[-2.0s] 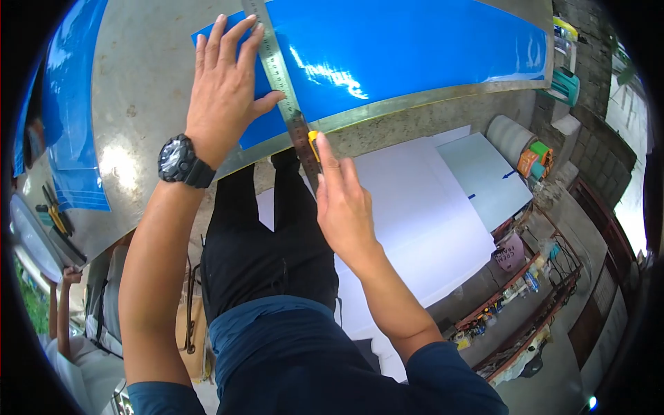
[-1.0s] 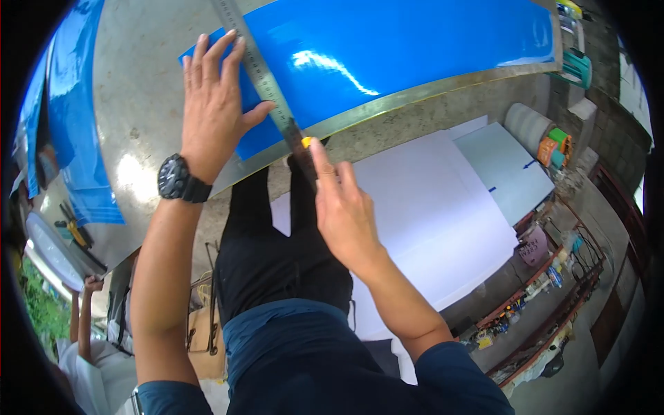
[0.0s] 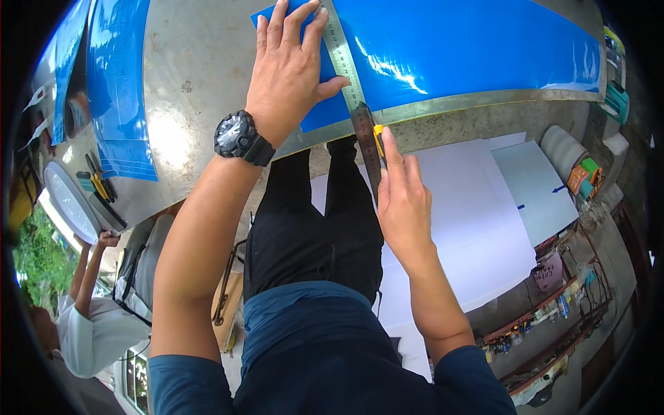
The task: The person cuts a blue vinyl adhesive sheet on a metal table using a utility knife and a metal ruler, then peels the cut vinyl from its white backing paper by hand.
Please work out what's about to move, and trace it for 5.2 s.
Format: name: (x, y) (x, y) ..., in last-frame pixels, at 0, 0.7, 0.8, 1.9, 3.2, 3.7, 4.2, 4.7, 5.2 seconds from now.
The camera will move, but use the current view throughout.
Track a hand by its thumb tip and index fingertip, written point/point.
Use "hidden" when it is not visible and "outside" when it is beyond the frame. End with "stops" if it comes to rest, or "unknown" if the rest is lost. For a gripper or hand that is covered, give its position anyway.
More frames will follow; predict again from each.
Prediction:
long metal ruler: (339, 52) (339, 51) (338, 50) outside outside stops
yellow and black utility knife: (381, 144) (381, 146) (397, 162) (492, 252) outside (485, 62) (434, 7) outside outside
right hand: (386, 179)/(389, 130) (384, 177)/(393, 133) (388, 178)/(403, 146) (482, 263)/(496, 254) outside (489, 85)/(492, 55) (463, 33)/(452, 2) outside (443, 101)/(427, 76)

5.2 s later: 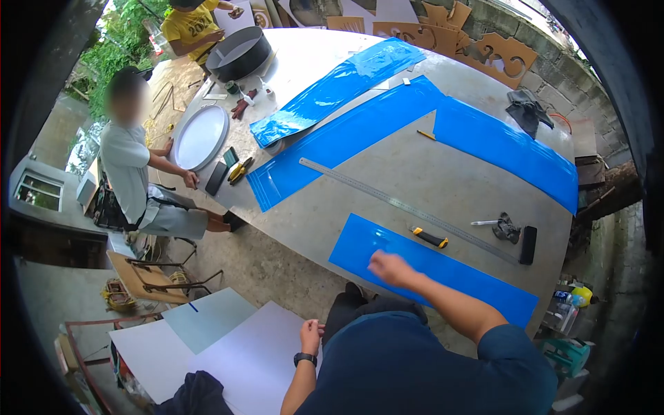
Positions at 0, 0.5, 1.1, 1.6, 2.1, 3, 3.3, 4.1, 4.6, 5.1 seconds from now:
left hand: (316, 319)/(318, 320) (306, 279)/(310, 289) (273, 336)/(281, 337) (319, 362)/(331, 365) (355, 377)/(366, 377) (313, 345)/(316, 345) (294, 328)/(298, 327) (289, 333)/(290, 331) (280, 318)/(281, 314) (287, 324)/(288, 321)
right hand: (373, 268)/(375, 262) (304, 314)/(309, 307) (552, 195)/(532, 186) (304, 366)/(299, 363) (216, 160)/(215, 147) (379, 301)/(379, 290) (361, 330)/(358, 313) (370, 301)/(375, 271) (399, 309)/(416, 291) (392, 312)/(402, 298)

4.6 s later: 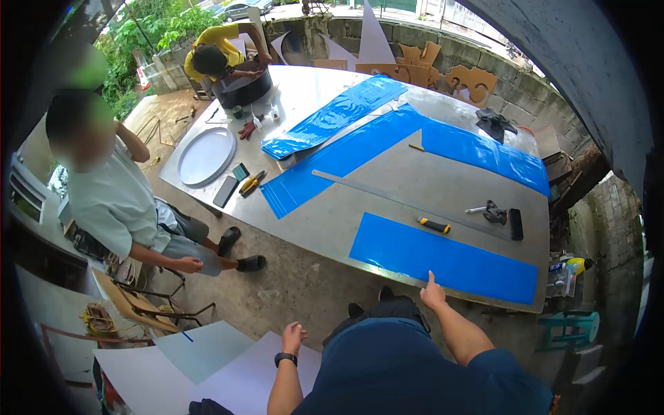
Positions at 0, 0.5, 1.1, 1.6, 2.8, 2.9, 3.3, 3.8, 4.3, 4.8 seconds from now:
long metal ruler: (413, 205) (413, 205) (413, 205) (413, 205) (413, 205) (413, 205) (413, 205) (402, 214) (408, 229) (405, 238)
left hand: (301, 326)/(299, 323) (307, 333)/(306, 331) (313, 313)/(311, 312) (298, 266)/(296, 268) (287, 206)/(270, 212) (285, 205)/(276, 211) (273, 196)/(276, 198) (274, 194)/(276, 196) (275, 196)/(276, 198) (270, 199)/(271, 201)
right hand: (422, 291)/(432, 273) (417, 294)/(422, 281) (430, 280)/(430, 277) (436, 263)/(435, 262) (425, 246)/(425, 247) (423, 242)/(423, 243) (414, 226)/(415, 226) (390, 199)/(388, 187) (393, 205)/(388, 197) (395, 210)/(391, 205)

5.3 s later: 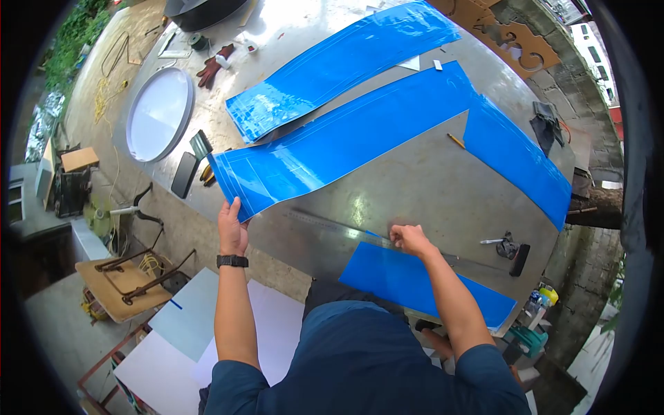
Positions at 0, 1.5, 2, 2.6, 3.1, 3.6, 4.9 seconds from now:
long blue vinyl sheet with scored lines: (353, 135) (346, 126) (330, 40) (354, 78) (354, 80) (349, 79) (368, 74)
left hand: (237, 199)/(239, 189) (182, 180)/(188, 161) (222, 104)/(224, 97) (255, 110)/(257, 107) (250, 129)/(246, 128) (254, 99)/(258, 100) (253, 132)/(247, 137)
right hand: (399, 242)/(395, 239) (416, 76)/(412, 77) outside (283, 105)/(276, 89) (278, 84)/(275, 75) (269, 102)/(252, 77) (281, 88)/(285, 86)

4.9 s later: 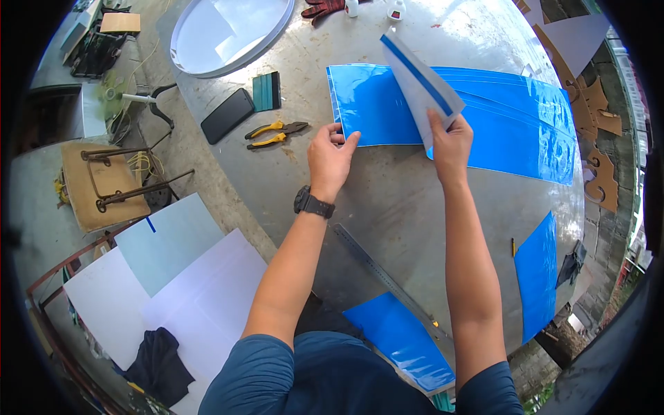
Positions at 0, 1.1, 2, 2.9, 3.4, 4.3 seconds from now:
long blue vinyl sheet with scored lines: (488, 130) (510, 132) stops
stack of long glossy blue vinyl strips: (472, 99) (456, 108) (579, 192) stops
yellow pencil: (513, 247) (513, 247) (513, 247) (526, 256) (547, 254) (547, 254)
left hand: (356, 133)/(342, 129) (342, 113)/(327, 103) (370, 173)/(366, 162) (514, 236)/(518, 238) (531, 244)/(536, 234) (533, 244)/(540, 240)
right hand: (430, 110)/(431, 106) (493, 92)/(494, 87) (510, 229)/(518, 223) (539, 243)/(549, 237) (543, 240)/(548, 237) (549, 235)/(552, 232)

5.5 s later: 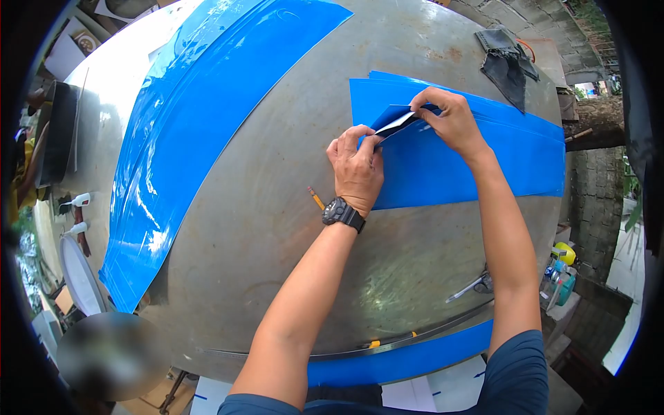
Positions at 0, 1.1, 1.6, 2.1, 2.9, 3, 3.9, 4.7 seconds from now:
stack of shorter blue vinyl sheets: (462, 148) (454, 147) (457, 148) (445, 147) stops
left hand: (376, 151)/(378, 141) (372, 147)/(376, 130) (376, 148)/(378, 130) (376, 148)/(382, 135) (379, 146)/(390, 133) stops
right hand: (418, 111)/(416, 107) (411, 103)/(413, 94) (377, 83)/(368, 73) (388, 91)/(381, 78) (393, 90)/(390, 75) (394, 92)/(391, 77) (403, 92)/(402, 71) (413, 101)/(409, 78)

